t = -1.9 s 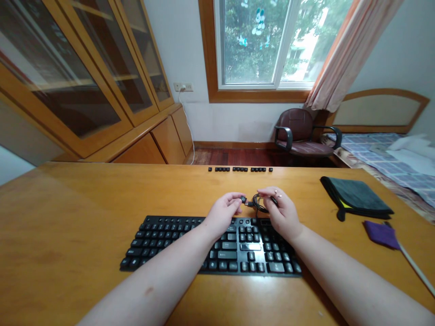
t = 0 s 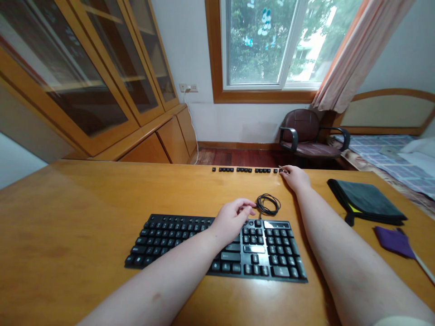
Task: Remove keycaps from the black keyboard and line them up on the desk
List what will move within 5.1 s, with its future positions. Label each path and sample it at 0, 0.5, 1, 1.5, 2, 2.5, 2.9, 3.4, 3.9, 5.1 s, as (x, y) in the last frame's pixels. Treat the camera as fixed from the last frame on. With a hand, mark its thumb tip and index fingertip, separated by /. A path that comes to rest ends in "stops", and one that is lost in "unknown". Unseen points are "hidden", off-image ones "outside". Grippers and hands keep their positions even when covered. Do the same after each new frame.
wire keycap puller with black grip: (283, 169) (283, 169) (283, 170) (283, 170) (283, 170) (284, 169) (283, 171) (280, 171) hidden (297, 162)
left hand: (251, 208)/(255, 207) (252, 208)/(256, 207) (252, 209)/(256, 208) (251, 209)/(255, 208) (251, 209)/(256, 208) (252, 209)/(256, 209) (252, 209)/(256, 209) (253, 210)/(258, 210) (253, 210)/(258, 210) (256, 216)/(260, 213)
right hand: (281, 172)/(281, 169) (280, 172)/(280, 170) (279, 172)/(280, 170) (279, 172)/(280, 170) (280, 172)/(280, 169) (282, 172)/(281, 167) (280, 174)/(277, 168) (274, 172)/(274, 167) (274, 172)/(274, 169) (292, 166)/(283, 165)

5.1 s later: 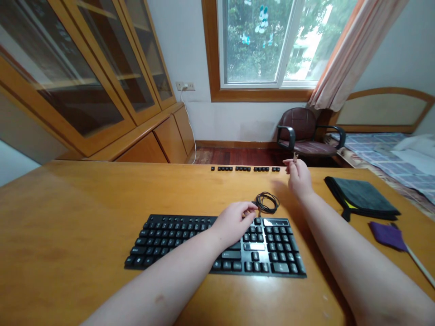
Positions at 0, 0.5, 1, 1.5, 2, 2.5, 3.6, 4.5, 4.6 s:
wire keycap puller with black grip: (296, 160) (267, 199) (260, 212) (262, 209) (257, 218) (258, 214) (277, 201) (277, 207) (277, 207)
black keycap: (258, 221) (258, 221) hidden hidden hidden hidden (259, 212) (257, 213) (254, 211)
left hand: (256, 214)/(259, 211) (259, 226)/(260, 214) (258, 226)/(257, 223) (258, 224)/(257, 222) (253, 221)/(258, 220) (251, 220)/(254, 221) (260, 218)/(260, 204) (259, 217)/(263, 213) (260, 215)/(262, 211)
right hand: (291, 165)/(282, 164) (262, 199)/(260, 201) (254, 218)/(255, 217) (257, 212)/(258, 213) (255, 221)/(253, 218) (254, 218)/(254, 216) (268, 204)/(260, 207) (269, 213)/(261, 212) (269, 210)/(262, 210)

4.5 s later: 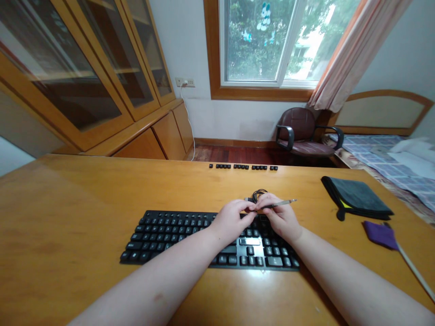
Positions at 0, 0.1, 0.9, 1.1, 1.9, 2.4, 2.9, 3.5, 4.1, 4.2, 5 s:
wire keycap puller with black grip: (273, 205) (273, 204) (274, 209) (273, 211) (271, 197) (275, 199) (267, 212) (293, 168) (287, 170) (287, 169) (282, 168)
black keycap: (253, 210) (251, 208) (251, 209) (251, 210) (251, 209) (249, 207) (249, 205) (289, 166) (283, 169) (282, 168) (279, 168)
left hand: (255, 214)/(259, 210) (256, 212)/(258, 208) (256, 217)/(256, 207) (255, 218)/(256, 208) (251, 213)/(255, 206) (250, 211)/(252, 202) (251, 212)/(247, 202) (247, 204)/(248, 200) (246, 207)/(250, 205) stops
right hand: (265, 210)/(257, 210) (265, 207)/(258, 208) (262, 211)/(256, 210) (260, 213)/(254, 211) (261, 198)/(258, 202) (268, 199)/(260, 197) (256, 209)/(248, 201) (290, 169)/(289, 166) (284, 169)/(284, 167) (283, 169)/(283, 167) (281, 169)/(280, 167)

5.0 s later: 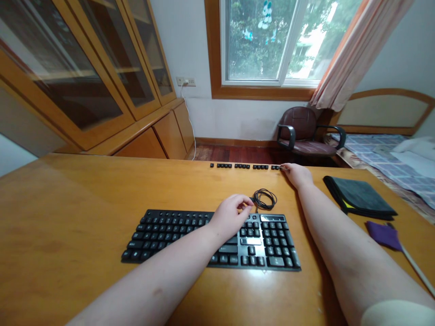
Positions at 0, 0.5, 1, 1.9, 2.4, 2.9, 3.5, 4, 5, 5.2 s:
black keyboard: (215, 239) (215, 239) (215, 239) (215, 239) (215, 239) (215, 239) (215, 239) (215, 239) (215, 246) (239, 237)
wire keycap puller with black grip: (283, 168) (284, 167) (284, 167) (284, 168) (284, 168) (286, 169) (289, 169) (289, 169) (303, 230) (318, 220)
left hand: (249, 207)/(252, 207) (249, 207)/(253, 207) (250, 207)/(253, 207) (251, 208)/(254, 208) (251, 208)/(253, 208) (250, 207)/(253, 208) (251, 208)/(253, 208) (250, 208)/(253, 208) (129, 223)/(142, 213) (152, 218)/(164, 209)
right hand: (282, 168)/(281, 166) (282, 168)/(282, 166) (282, 169)/(282, 166) (282, 168)/(282, 166) (282, 169)/(282, 166) (282, 169)/(283, 166) (285, 169)/(285, 169) (285, 169)/(285, 169) (301, 232)/(291, 233) (316, 223)/(309, 228)

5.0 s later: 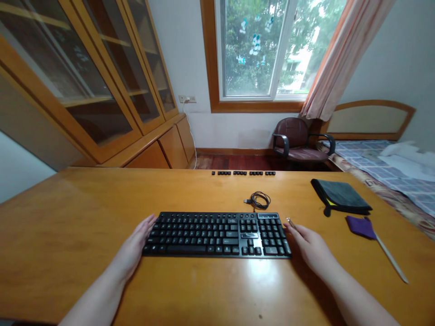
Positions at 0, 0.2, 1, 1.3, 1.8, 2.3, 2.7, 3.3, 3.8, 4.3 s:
black keyboard: (218, 235) (237, 228) (270, 216) stops
wire keycap puller with black grip: (291, 224) (304, 215) (316, 181) (229, 183) (223, 190) (217, 195) (217, 196) (224, 190) stops
black keycap: (159, 222) (159, 222) (159, 222) hidden hidden hidden hidden (218, 202) (215, 198) (214, 196)
left hand: (147, 221)/(155, 215) (166, 217)/(174, 211) (214, 195)/(214, 189) (217, 207)/(219, 195) (217, 211)/(219, 204) (217, 211)/(220, 204) (217, 209)/(220, 206) (218, 205)/(219, 203) (217, 202)/(218, 196) (213, 194)/(218, 194)
right hand: (289, 225)/(283, 227) (301, 218)/(298, 223) (309, 188)/(298, 187) (224, 184)/(221, 186) (220, 193)/(220, 196) (214, 199)/(215, 201) (214, 200)/(216, 202) (219, 192)/(218, 199) (220, 191)/(217, 193) (219, 191)/(216, 194)

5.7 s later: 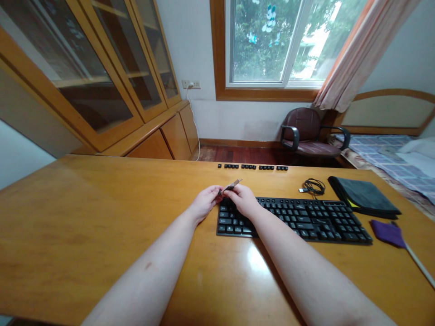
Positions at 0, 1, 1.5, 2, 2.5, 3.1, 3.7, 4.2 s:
wire keycap puller with black grip: (230, 187) (242, 181) (241, 180) (240, 181) (241, 180) (240, 180) (237, 182) (228, 189)
black keycap: (220, 193) (215, 173) (217, 170) stops
left hand: (221, 189)/(223, 190) (216, 177)/(215, 173) (218, 170)/(218, 169) (220, 170)/(219, 168) (220, 170)/(219, 168) (220, 170)/(219, 167) (223, 186)/(225, 183) (228, 205)/(230, 198)
right hand: (224, 192)/(221, 193) (236, 181)/(233, 186) (236, 181)/(233, 186) (235, 182)/(232, 187) (235, 181)/(232, 187) (234, 182)/(232, 187) (235, 183)/(231, 189) (227, 191)/(227, 198)

